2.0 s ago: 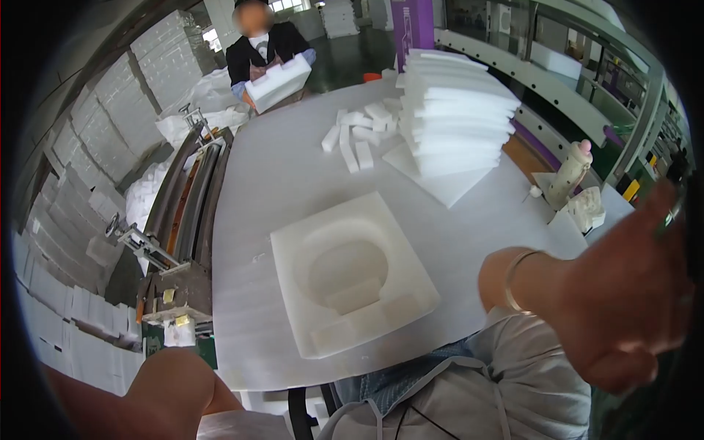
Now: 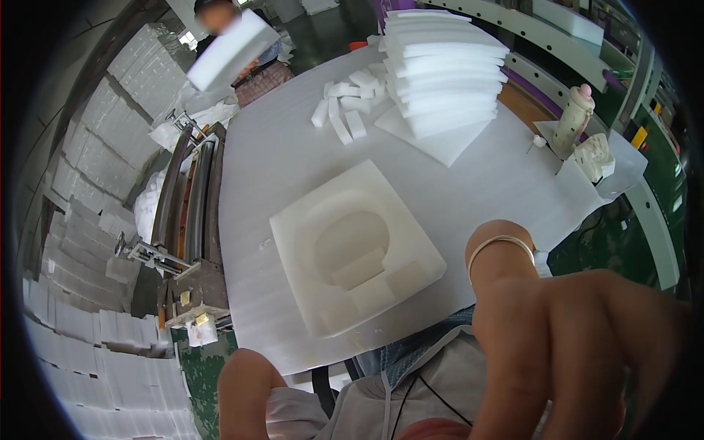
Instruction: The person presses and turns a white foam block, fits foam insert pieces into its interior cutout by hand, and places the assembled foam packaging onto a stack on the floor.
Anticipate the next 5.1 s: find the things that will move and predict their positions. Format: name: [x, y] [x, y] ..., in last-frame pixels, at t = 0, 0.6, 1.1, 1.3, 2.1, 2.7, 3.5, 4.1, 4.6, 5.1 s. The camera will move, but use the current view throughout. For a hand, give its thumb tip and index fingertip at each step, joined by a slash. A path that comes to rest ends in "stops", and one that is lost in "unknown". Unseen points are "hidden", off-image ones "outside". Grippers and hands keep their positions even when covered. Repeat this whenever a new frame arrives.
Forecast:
white foam block with round recess: [355, 249] [355, 249] [356, 246] [354, 201] [331, 163] [313, 145] [309, 157] [320, 155] [305, 137] [320, 158]
left hand: outside [372, 249]/[368, 215] [421, 213]/[404, 198] [372, 167]/[363, 158] [319, 179]/[290, 158] [306, 235]/[274, 181] [314, 181]/[278, 168] [331, 188]/[279, 164] [296, 223]/[256, 161] [310, 181]/[288, 161]

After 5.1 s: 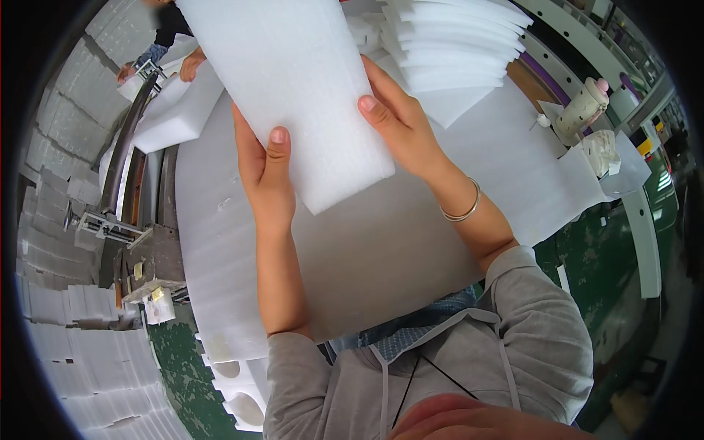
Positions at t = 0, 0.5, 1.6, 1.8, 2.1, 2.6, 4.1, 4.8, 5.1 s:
white foam block with round recess: [297, 90] [287, 83] [305, 79] [293, 85] [293, 84] [335, 99] [264, 124] [412, 34] [664, 135]
left hand: [278, 120]/[252, 95] [281, 125]/[245, 91] [331, 185]/[278, 100] [333, 137]/[275, 100] [332, 133]/[285, 98] [302, 148]/[263, 90] [321, 140]/[280, 100] [318, 232]/[320, 217] [356, 183]/[377, 174]
right hand: [360, 97]/[353, 58] [364, 102]/[356, 59] [389, 93]/[370, 42] [375, 95]/[357, 54] [376, 92]/[358, 54] [395, 81]/[385, 43] [394, 90]/[373, 64] [539, 53]/[529, 34] unknown

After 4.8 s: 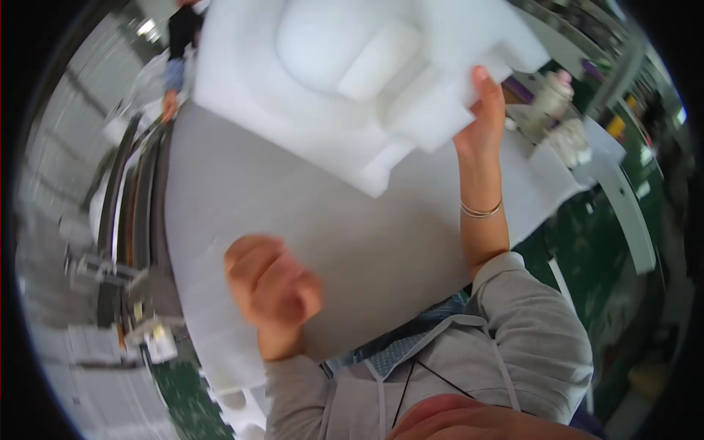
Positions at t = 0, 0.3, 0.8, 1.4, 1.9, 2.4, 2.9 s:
white foam block with round recess: [357, 71] [628, 110] [662, 182] hidden hidden hidden hidden
left hand: [287, 263]/[284, 251] [319, 217]/[335, 207] [357, 214]/[373, 216] [253, 439]/[220, 406] unknown

